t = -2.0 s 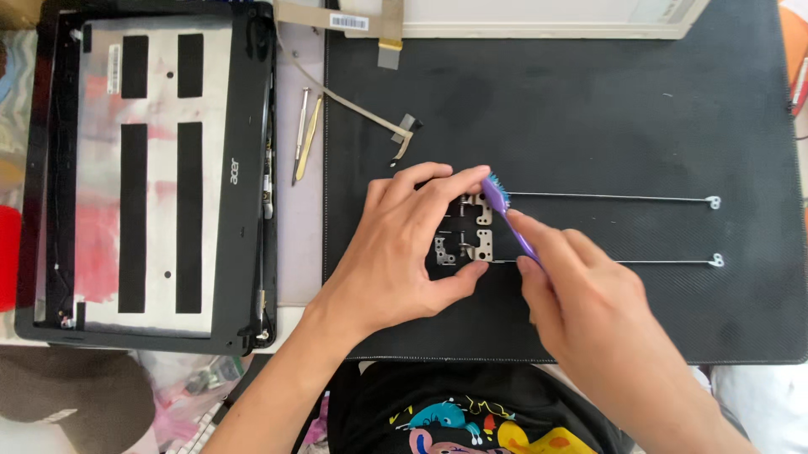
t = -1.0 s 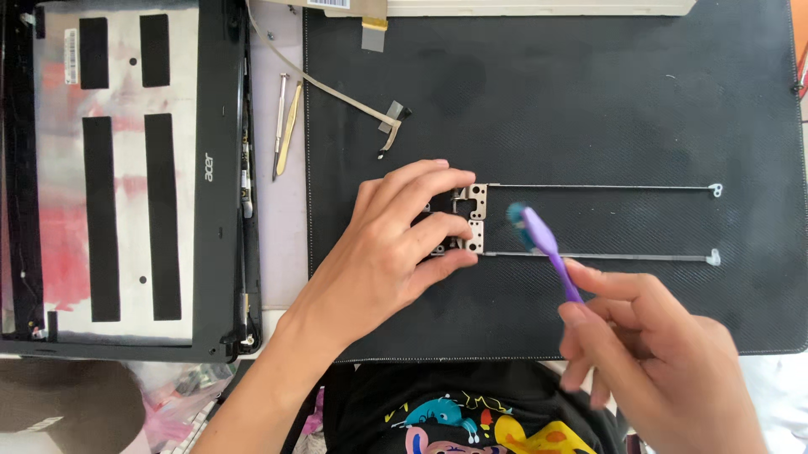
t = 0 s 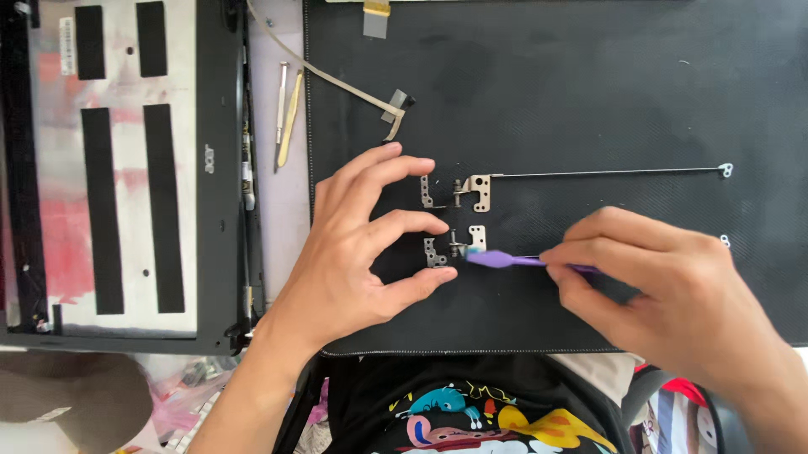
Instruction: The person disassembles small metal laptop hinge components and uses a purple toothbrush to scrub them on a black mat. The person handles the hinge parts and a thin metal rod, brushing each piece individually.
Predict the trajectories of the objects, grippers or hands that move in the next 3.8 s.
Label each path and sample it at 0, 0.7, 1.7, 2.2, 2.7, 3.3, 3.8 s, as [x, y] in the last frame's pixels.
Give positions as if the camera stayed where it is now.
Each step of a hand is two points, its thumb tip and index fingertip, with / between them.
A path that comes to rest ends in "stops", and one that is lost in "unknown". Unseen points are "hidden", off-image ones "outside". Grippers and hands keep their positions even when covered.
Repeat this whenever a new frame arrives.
purple toothbrush: [537, 261] [534, 259] [520, 261] [574, 262] [550, 246] [480, 236] [483, 244]
metal laptop hinge with long rod: [480, 240] [481, 243] [486, 241] [490, 249] [489, 258] [477, 253] [480, 258]
right hand: [559, 258]/[552, 263] [561, 250]/[550, 258] [540, 263]/[539, 264] [597, 262]/[585, 270] [570, 243]/[565, 247] [498, 236]/[490, 235] [511, 242]/[501, 245]

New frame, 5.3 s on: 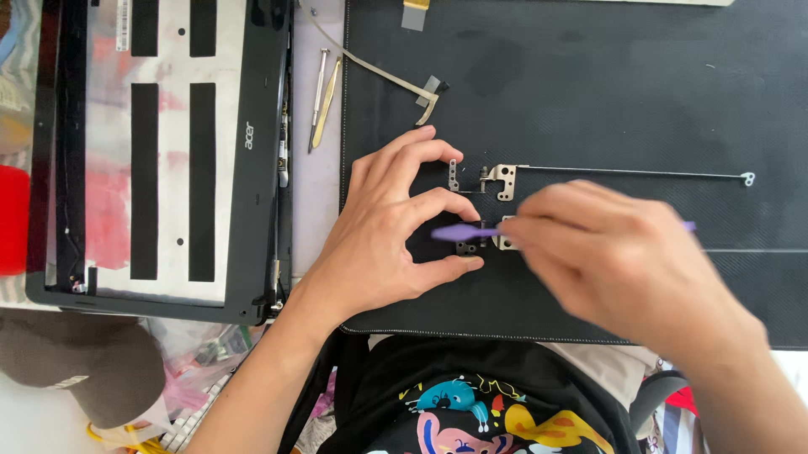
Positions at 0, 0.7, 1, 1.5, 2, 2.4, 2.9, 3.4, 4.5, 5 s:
purple toothbrush: [500, 232] [514, 244] [529, 255] [495, 253] [519, 257] [493, 262] [496, 263] [530, 270] [556, 232] [556, 229]
right hand: [524, 235]/[517, 237] [534, 255]/[530, 255] [544, 261]/[536, 258] [521, 264]/[512, 255] [543, 263]/[533, 260] [514, 271]/[504, 268] [510, 276]/[505, 270] [545, 274]/[542, 285] [535, 223]/[529, 233] [531, 222]/[524, 235]

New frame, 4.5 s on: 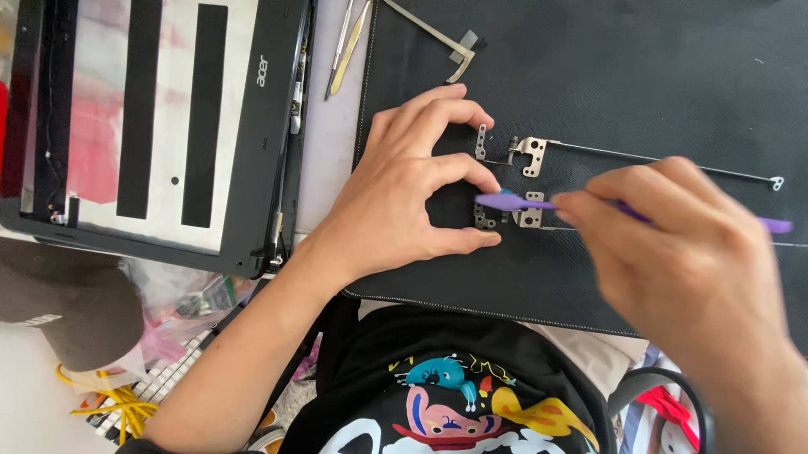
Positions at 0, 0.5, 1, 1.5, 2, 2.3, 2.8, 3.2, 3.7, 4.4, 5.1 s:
purple toothbrush: [593, 208] [594, 206] [606, 204] [593, 209] [682, 256] [698, 259] [636, 248] [651, 244] [613, 227] [627, 261] [686, 265]
metal laptop hinge with long rod: [533, 218] [532, 217] [539, 215] [544, 215] [579, 265] [596, 259] [583, 253] [611, 225] [579, 234] [623, 213] [654, 233]
left hand: [498, 241]/[493, 200] [497, 242]/[491, 202] [503, 238]/[499, 198] [506, 238]/[504, 195] [537, 241]/[519, 232] [550, 270]/[544, 244] [544, 264]/[523, 245] [548, 259]/[547, 190] [545, 253]/[534, 220] [541, 252]/[532, 222] [534, 253]/[540, 218]
right hand: [572, 197]/[563, 207] [568, 196]/[558, 209] [587, 196]/[570, 204] [599, 206]/[591, 205] [669, 258]/[678, 251] [685, 267]/[698, 255] [626, 252]/[633, 243] [631, 246]/[635, 240] [604, 227]/[606, 238] [613, 259]/[619, 260] [690, 261]/[696, 266]

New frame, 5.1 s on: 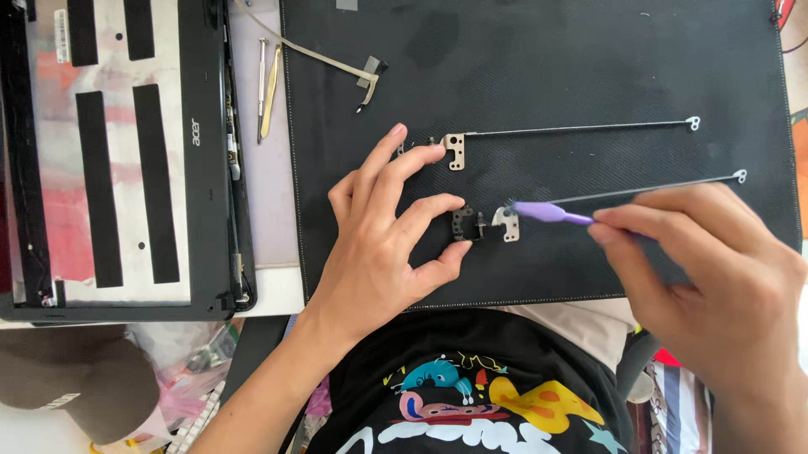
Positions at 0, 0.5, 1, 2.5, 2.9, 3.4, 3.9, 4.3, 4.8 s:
purple toothbrush: [596, 223] [586, 154] [569, 156] [559, 165] [569, 161] [580, 158] [597, 231] [636, 236] [763, 201]
metal laptop hinge with long rod: [562, 201] [539, 215] [535, 220] [540, 217] [548, 225] [551, 211] [584, 202] [613, 193] [603, 199]
left hand: [465, 243]/[458, 210] [464, 245]/[457, 212] [460, 239]/[457, 214] [450, 227]/[444, 234] [451, 230]/[450, 230] [455, 225]/[459, 222] [456, 235]/[459, 237] [459, 241]/[471, 237] [470, 244]/[484, 238]
right hand: [599, 219]/[604, 223] [580, 154]/[546, 184] [586, 149]/[541, 183] [539, 192]/[523, 190] [571, 158]/[537, 182] [576, 157]/[562, 168] [605, 242]/[600, 229] [641, 245]/[641, 238] [748, 211]/[746, 208]

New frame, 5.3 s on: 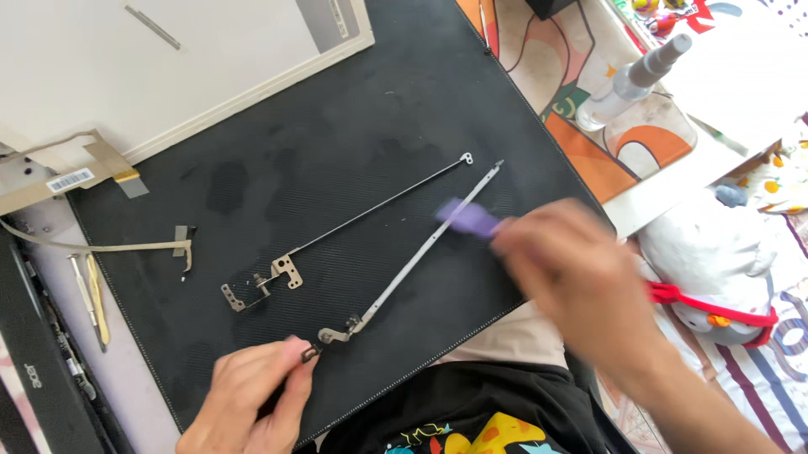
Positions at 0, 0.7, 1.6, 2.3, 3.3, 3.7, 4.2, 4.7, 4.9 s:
purple toothbrush: [502, 232] [513, 249] [397, 329] [389, 303] [393, 322] [390, 313] [392, 305] [404, 334] [379, 339]
metal laptop hinge with long rod: [410, 266] [400, 280] [409, 275] [345, 328] [381, 302] [381, 299] [343, 331] [371, 277] [381, 284]
left hand: [308, 358]/[296, 342] [328, 347]/[306, 322] [348, 348]/[324, 331] [348, 350]/[295, 319] [334, 352]/[330, 361] [335, 351]/[331, 359] [337, 347]/[319, 347] [337, 345]/[309, 386] [338, 344]/[312, 383]
right hand: [506, 247]/[499, 244] [515, 252]/[513, 249] [420, 344]/[402, 327] [393, 306]/[384, 315] [400, 329]/[392, 330] [401, 320]/[394, 322] [400, 310]/[389, 306] [422, 347]/[407, 330] [398, 353]/[384, 333]

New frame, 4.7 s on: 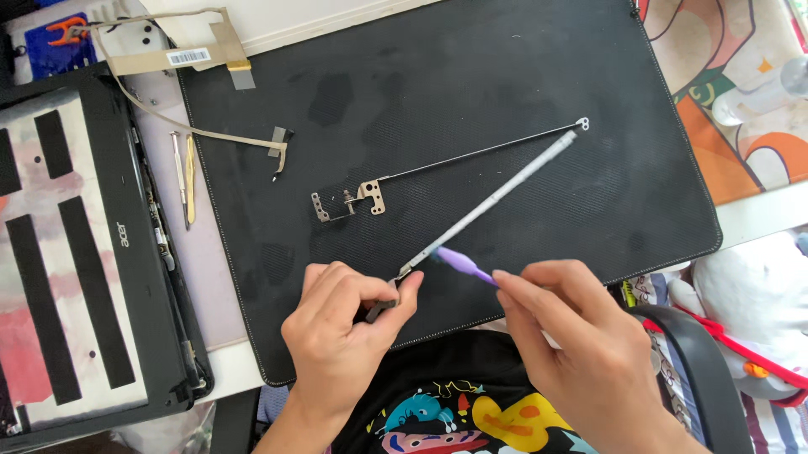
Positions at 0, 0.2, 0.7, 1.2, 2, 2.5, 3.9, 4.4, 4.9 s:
purple toothbrush: [492, 280] [467, 278] [469, 277] [468, 276] [568, 227] [628, 196] [614, 229] [451, 294] [640, 204]
metal laptop hinge with long rod: [473, 216] [482, 226] [487, 227] [487, 224] [485, 232] [488, 230] [467, 222] [486, 224] [492, 234]
left hand: [421, 275]/[391, 304] [421, 274]/[394, 302] [418, 270]/[416, 272] [417, 269]/[417, 272] [418, 265]/[423, 269] [421, 271]/[422, 273] [405, 291]/[404, 276] [409, 286]/[405, 282] [421, 291]/[416, 291]
right hand: [508, 297]/[497, 277] [482, 297]/[473, 274] [498, 289]/[484, 273] [502, 292]/[480, 274] [598, 244]/[578, 217] [625, 233]/[609, 207] [617, 242]/[615, 224] [479, 310]/[466, 289] [636, 222]/[629, 206]

